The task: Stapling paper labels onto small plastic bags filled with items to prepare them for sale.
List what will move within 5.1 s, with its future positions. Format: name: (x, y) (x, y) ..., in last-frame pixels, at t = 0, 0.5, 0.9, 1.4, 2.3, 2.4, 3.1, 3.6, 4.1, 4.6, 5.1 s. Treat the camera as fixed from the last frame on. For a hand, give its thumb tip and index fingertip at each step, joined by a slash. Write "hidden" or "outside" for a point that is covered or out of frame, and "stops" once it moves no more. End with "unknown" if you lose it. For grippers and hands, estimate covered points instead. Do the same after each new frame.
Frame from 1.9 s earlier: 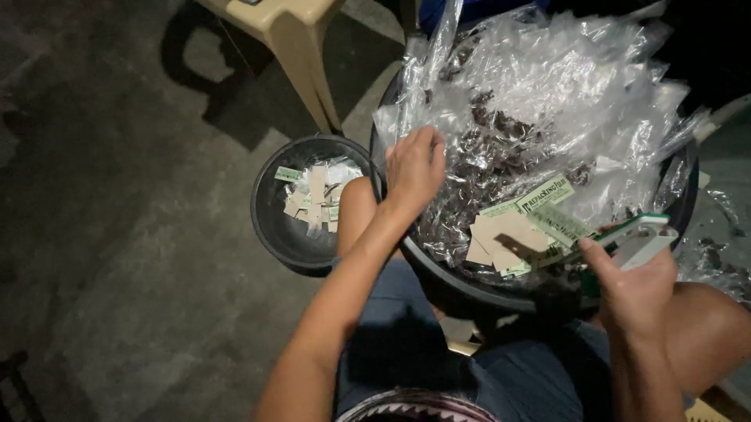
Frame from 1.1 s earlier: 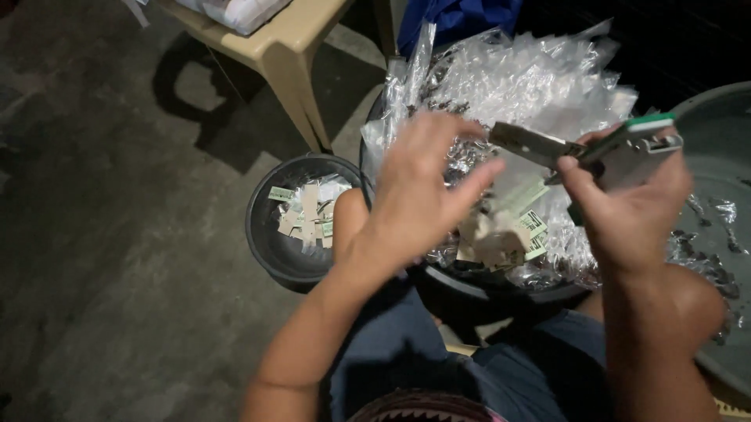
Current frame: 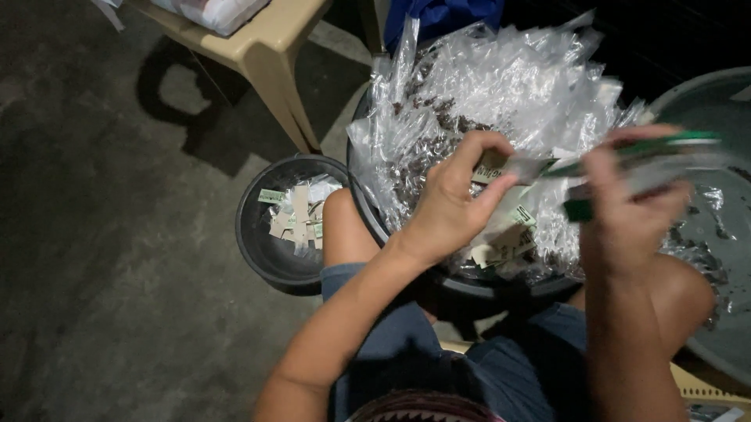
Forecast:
green and white stapler: (634, 170) (563, 139) (589, 164) (588, 170) (575, 134) (600, 129) (595, 151) (556, 122) (575, 155) (624, 175) (594, 181)
green paper label with small plastic bags: (514, 171) (509, 191) (487, 182) (519, 167) (494, 135) (499, 137) (497, 161) (496, 183) (503, 146) (551, 148) (514, 163)
left hand: (513, 178)/(511, 153) (511, 197)/(507, 188) (476, 181)/(480, 176) (373, 153)/(340, 145) (494, 184)/(471, 160) (495, 168)/(458, 111) (476, 167)/(477, 160) (500, 185)/(497, 178) (482, 151)/(483, 131) (381, 154)/(383, 161) (411, 102)/(413, 98)
right hand: (590, 153)/(646, 132) (561, 111)/(562, 147) (606, 132)/(576, 145) (546, 164)/(561, 160) (518, 137)/(554, 118) (530, 134)/(572, 117) (530, 158)/(563, 143) (550, 91)/(555, 134) (531, 160)/(543, 154) (584, 164)/(620, 156) (546, 176)/(574, 162)

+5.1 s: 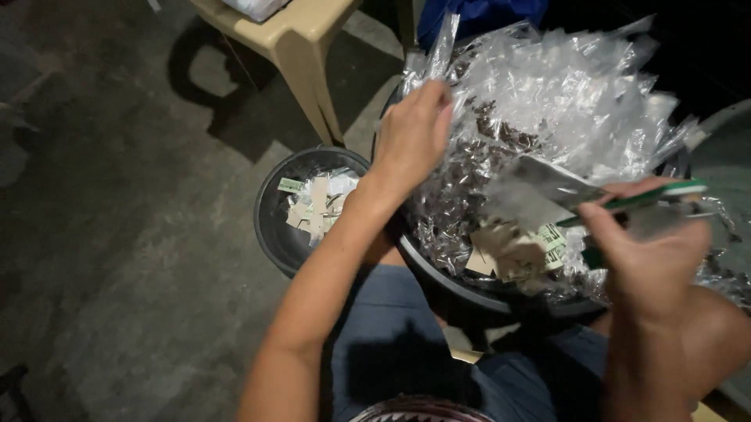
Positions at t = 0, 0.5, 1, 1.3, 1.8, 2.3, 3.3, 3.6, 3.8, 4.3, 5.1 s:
green and white stapler: (643, 213) (641, 163) (664, 186) (667, 169) (623, 135) (612, 134) (598, 137) (616, 162) (610, 187) (598, 212) (606, 191)
green paper label with small plastic bags: (554, 184) (533, 136) (563, 188) (553, 181) (538, 190) (519, 194) (521, 195) (514, 157) (530, 163) (528, 197) (533, 185)
left hand: (448, 110)/(451, 106) (561, 216)/(538, 171) (569, 200)/(593, 189) (525, 175)/(547, 172) (554, 192)/(551, 178) (525, 193)/(525, 174) (535, 188)/(528, 185) (498, 164)/(479, 154) (518, 168)/(492, 156) (534, 250)/(477, 147) (527, 170)/(534, 148)
right hand: (588, 202)/(622, 191) (565, 153)/(612, 143) (582, 180)/(630, 165) (588, 161)/(635, 140) (629, 96)/(611, 125) (604, 100)/(598, 134) (594, 100)/(586, 137) (563, 163)/(583, 158) (557, 183)/(584, 173) (546, 206)/(573, 190) (561, 202)/(582, 187)

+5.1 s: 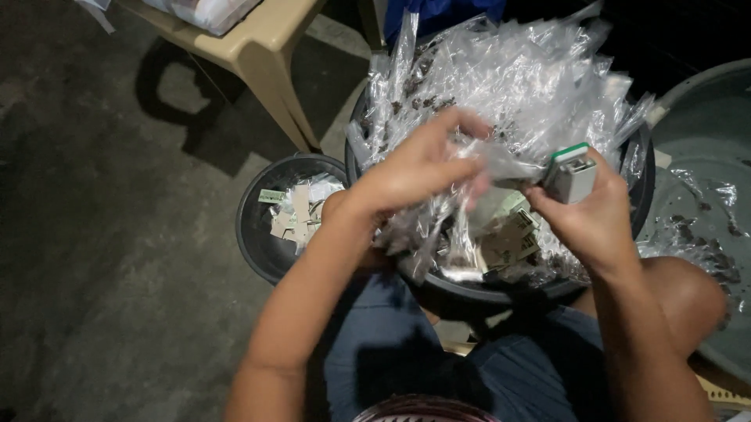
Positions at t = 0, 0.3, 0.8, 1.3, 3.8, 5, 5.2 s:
green and white stapler: (570, 175) (571, 194) (575, 184) (557, 189) hidden (652, 210) (656, 210)
green paper label with small plastic bags: (499, 176) (516, 186) (504, 195) (501, 190) hidden hidden hidden
green paper label with small plastic bags: hidden hidden hidden hidden (467, 221) (603, 178) (606, 179)
left hand: (487, 163)/(494, 140) (534, 220)/(535, 103) (507, 187)/(515, 175) (504, 192)/(501, 196) (460, 254)/(462, 235) (554, 61)/(517, 52) (525, 49)/(519, 64)
right hand: (529, 189)/(548, 173) (535, 197)/(552, 177) (530, 192)/(555, 194) (537, 209)/(548, 172) unknown

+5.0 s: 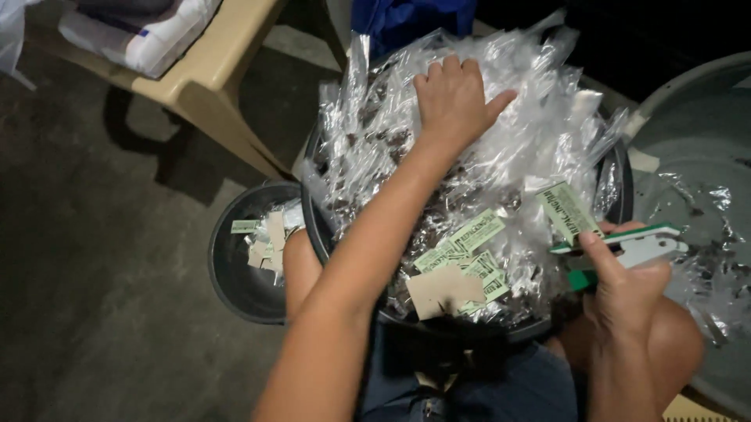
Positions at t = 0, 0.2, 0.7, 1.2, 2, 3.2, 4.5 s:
green and white stapler: (622, 251) (627, 251) (592, 213) (616, 238) (645, 248) (684, 265) (632, 264)
green paper label with small plastic bags: (569, 213) (572, 214) (505, 187) (481, 211) (491, 253) (587, 235) (498, 247)
left hand: (508, 88)/(471, 78) (477, 76)/(474, 90) (501, 107)/(474, 120) (493, 262)/(469, 175) (490, 259)/(483, 258) (482, 93)/(476, 94) (467, 271)/(482, 242)
right hand: (587, 233)/(614, 236) (589, 233)/(615, 236) (526, 202)/(549, 196) (532, 235)/(566, 218) (663, 219)/(626, 206) (618, 243)/(657, 248) (537, 254)/(582, 244)

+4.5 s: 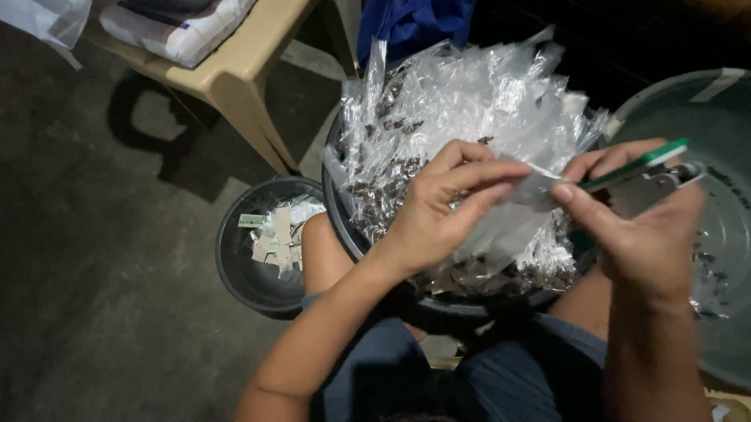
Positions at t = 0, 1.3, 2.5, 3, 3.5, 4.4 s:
green and white stapler: (636, 184) (611, 216) (647, 225) (596, 171) (624, 168) (615, 157)
green paper label with small plastic bags: (530, 179) (546, 202) (564, 204) (541, 157) (533, 155) (515, 181)
left hand: (506, 198)/(521, 169) (525, 187)/(536, 168) (488, 70)/(483, 79) (533, 127)/(540, 131) (539, 167)/(555, 116) (507, 186)/(510, 182)
right hand: (559, 187)/(596, 174) (566, 211)/(587, 204) (598, 217)/(631, 207) (545, 161)/(575, 149) (551, 156)/(599, 139) (641, 120)/(598, 136)

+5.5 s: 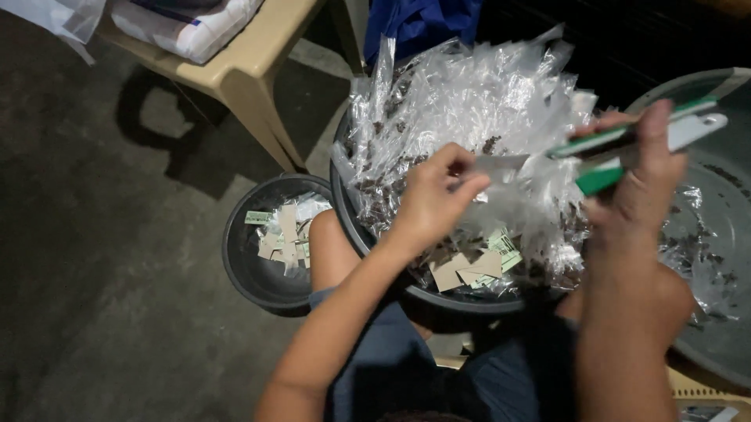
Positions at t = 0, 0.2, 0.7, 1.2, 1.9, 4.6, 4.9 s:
green and white stapler: (640, 141) (585, 183) (533, 204) (552, 184) (555, 207) hidden (596, 262)
green paper label with small plastic bags: (495, 170) (510, 172) (494, 172) (491, 173) (493, 186) hidden hidden
green paper label: hidden hidden hidden hidden hidden (459, 229) (549, 238)
left hand: (485, 180)/(482, 175) (498, 181)/(475, 164) (473, 201)/(469, 167) (462, 178)/(461, 175) (520, 209)/(481, 81) (445, 240)/(454, 235) (532, 243)/(551, 247)
right hand: (633, 112)/(614, 122) (538, 185)/(554, 175) (503, 191)/(525, 187) (508, 194)/(530, 188) (524, 203)/(537, 192) unknown

